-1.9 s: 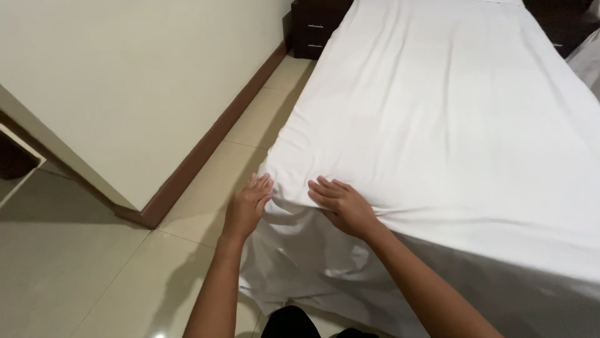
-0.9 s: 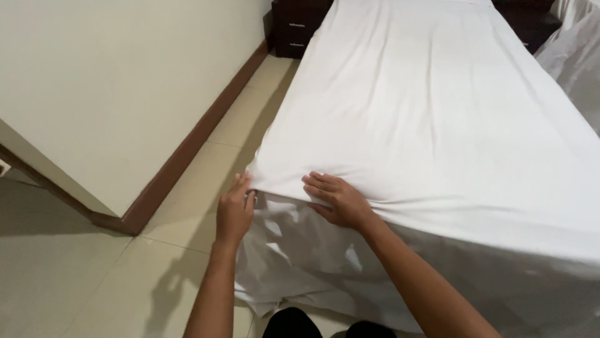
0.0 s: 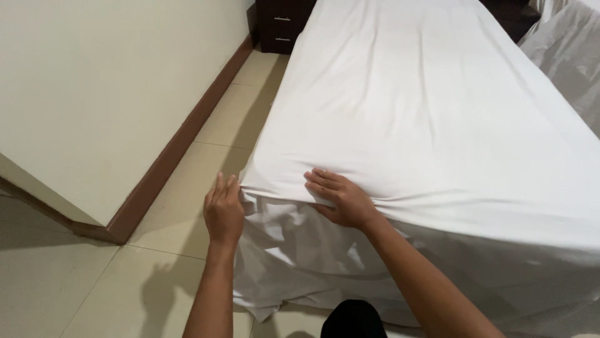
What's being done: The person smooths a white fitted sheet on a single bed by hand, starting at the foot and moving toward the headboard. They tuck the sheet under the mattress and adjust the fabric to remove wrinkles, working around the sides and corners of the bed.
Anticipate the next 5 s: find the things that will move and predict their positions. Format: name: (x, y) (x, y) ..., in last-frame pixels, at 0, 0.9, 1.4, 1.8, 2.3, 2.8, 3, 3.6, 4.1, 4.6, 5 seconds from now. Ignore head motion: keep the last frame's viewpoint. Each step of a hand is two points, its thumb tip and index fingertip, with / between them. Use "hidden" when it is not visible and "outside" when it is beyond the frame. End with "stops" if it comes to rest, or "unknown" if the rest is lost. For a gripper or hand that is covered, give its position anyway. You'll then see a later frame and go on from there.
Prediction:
white bed sheet: (396, 128) (395, 133) (396, 134) (395, 139) (391, 132) (394, 133) (391, 132) (392, 131) (387, 131) stops
left hand: (235, 188)/(236, 183) (294, 198)/(300, 187) (290, 201)/(298, 191) (333, 223)/(330, 192) (338, 210)/(346, 200) (430, 233)/(433, 213) (426, 227)/(430, 216) (439, 227)/(437, 217) (507, 231)/(507, 223) (505, 233)/(506, 226) (500, 240)/(499, 233)
right hand: (317, 207)/(307, 184) (312, 206)/(304, 186) (362, 217)/(351, 200) (358, 224)/(349, 207) (436, 223)/(428, 202) (443, 235)/(433, 220) (449, 237)/(438, 218) (518, 237)/(512, 225) (543, 243)/(541, 224) (590, 246)/(578, 234) (580, 249)/(569, 239)

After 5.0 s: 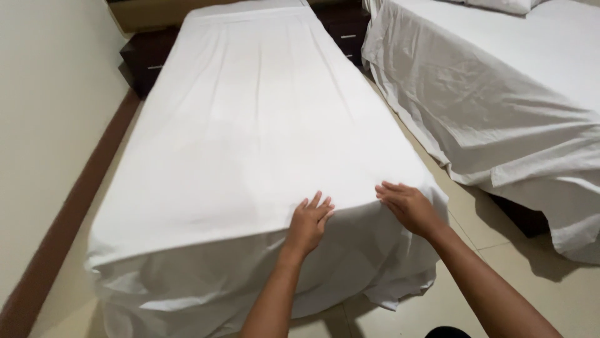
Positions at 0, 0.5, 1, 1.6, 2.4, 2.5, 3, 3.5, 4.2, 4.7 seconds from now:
white bed sheet: (258, 146) (279, 128) stops
left hand: (331, 213)/(334, 207) (324, 186)/(313, 169) (272, 135)/(257, 122) (239, 113)/(222, 98) (216, 114)/(197, 96) (209, 115)/(191, 95) (152, 99)/(135, 81) (87, 92)/(71, 72) (55, 63)/(47, 49) (61, 53)/(57, 42)
right hand: (384, 202)/(378, 196) (396, 185)/(391, 166) (378, 132)/(375, 108) (373, 105)/(373, 77) (388, 87)/(393, 51) (385, 84)/(389, 49) (324, 69)/(328, 37) (274, 63)/(281, 33) (217, 63)/(225, 38) (213, 58)/(222, 36)

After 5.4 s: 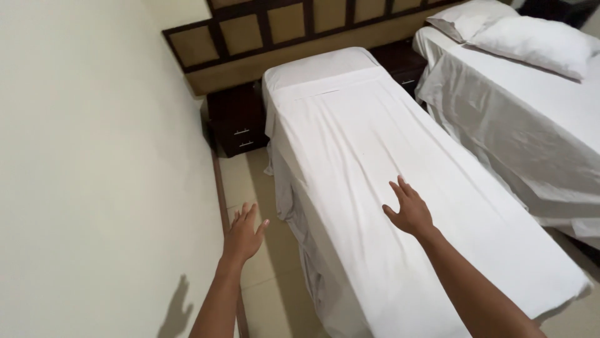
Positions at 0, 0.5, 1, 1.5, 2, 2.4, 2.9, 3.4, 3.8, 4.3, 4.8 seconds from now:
white bed sheet: (389, 192) (389, 192) (389, 192) (389, 192) (389, 192) (389, 192) (389, 192) (389, 192) (389, 192) (389, 192) (366, 182)
left hand: (267, 221)/(254, 201) (257, 211)/(246, 193) (240, 185)/(231, 172) (243, 151)/(236, 139) (240, 130)/(236, 119) (245, 107)/(243, 97) (260, 86)/(260, 79) (272, 80)/(274, 74) (279, 84)/(283, 81) (305, 99)/(312, 94) (311, 98)/(317, 93)
right hand: (384, 208)/(392, 182) (366, 202)/(373, 177) (340, 178)/(345, 156) (334, 155)/(339, 136) (326, 138)/(334, 122) (318, 125)/(328, 112) (322, 114)/(333, 104) (323, 111)/(335, 103) (318, 114)/(330, 108) (323, 121)/(334, 111) (318, 116)/(319, 101)

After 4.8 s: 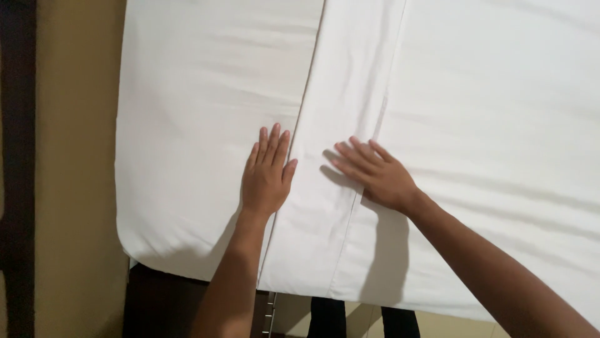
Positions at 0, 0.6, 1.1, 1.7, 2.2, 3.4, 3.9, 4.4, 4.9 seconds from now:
white bed sheet: (469, 150) (473, 142) (477, 122) (467, 102) (458, 93) (487, 102) (509, 117) (513, 123) (515, 122)
left hand: (294, 161)/(285, 132) (288, 171)/(274, 143) (277, 185)/(258, 163) (265, 206)/(248, 197) (260, 211)/(255, 214) (288, 184)/(277, 176) (348, 156)/(338, 127) (355, 128)/(339, 96) (352, 125)/(346, 95)
right hand: (361, 183)/(333, 159) (347, 204)/(308, 186) (344, 214)/(303, 196) (339, 224)/(299, 210) (340, 225)/(304, 221) (325, 228)/(305, 203) (389, 151)/(382, 121) (414, 155)/(414, 104) (430, 145)/(402, 119)

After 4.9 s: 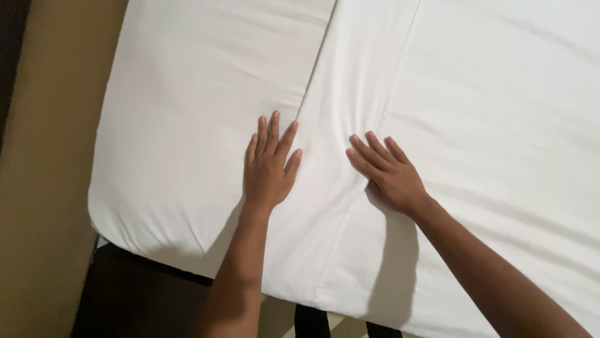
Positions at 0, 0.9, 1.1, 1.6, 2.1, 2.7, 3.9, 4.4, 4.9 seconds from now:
white bed sheet: (469, 160) (449, 135) (448, 124) (445, 125) (443, 173) (447, 191) (428, 224) (443, 218) (461, 190)
left hand: (298, 152)/(293, 123) (292, 117)/(287, 86) (292, 119)/(288, 89) (290, 119)/(288, 89) (299, 130)/(292, 96) (260, 192)/(242, 165) (225, 262)/(211, 245) (276, 241)/(263, 216) (303, 210)/(295, 179)
right hand: (376, 178)/(348, 151) (389, 121)/(368, 84) (374, 107)/(369, 69) (349, 158)/(337, 121) (353, 214)/(312, 192) (313, 244)/(276, 225) (297, 251)/(283, 219) (301, 258)/(284, 226) (335, 191)/(328, 158)

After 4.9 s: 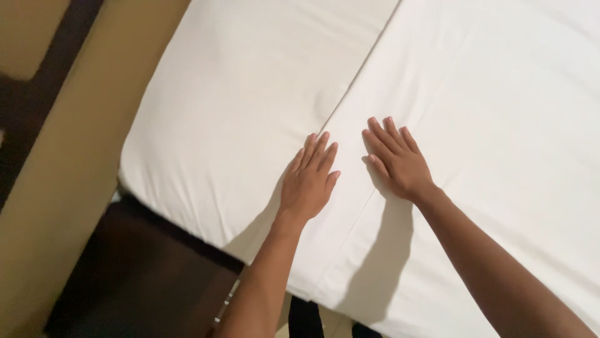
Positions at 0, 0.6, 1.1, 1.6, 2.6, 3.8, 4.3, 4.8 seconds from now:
white bed sheet: (483, 160) (483, 144) (483, 129) (486, 135) (486, 116) (489, 121) (485, 120) (479, 102)
left hand: (339, 172)/(335, 144) (348, 120)/(343, 87) (348, 79)/(345, 50) (341, 72)/(339, 41) (328, 95)/(328, 69) (332, 97)/(326, 69) (335, 90)/(330, 61) (340, 64)/(337, 32)
right hand: (369, 158)/(366, 129) (382, 120)/(379, 97) (377, 130)/(371, 106) (378, 165)/(370, 142) (430, 54)/(417, 27) (438, 31)/(414, 5) (422, 100)/(390, 58) (392, 140)/(365, 113)

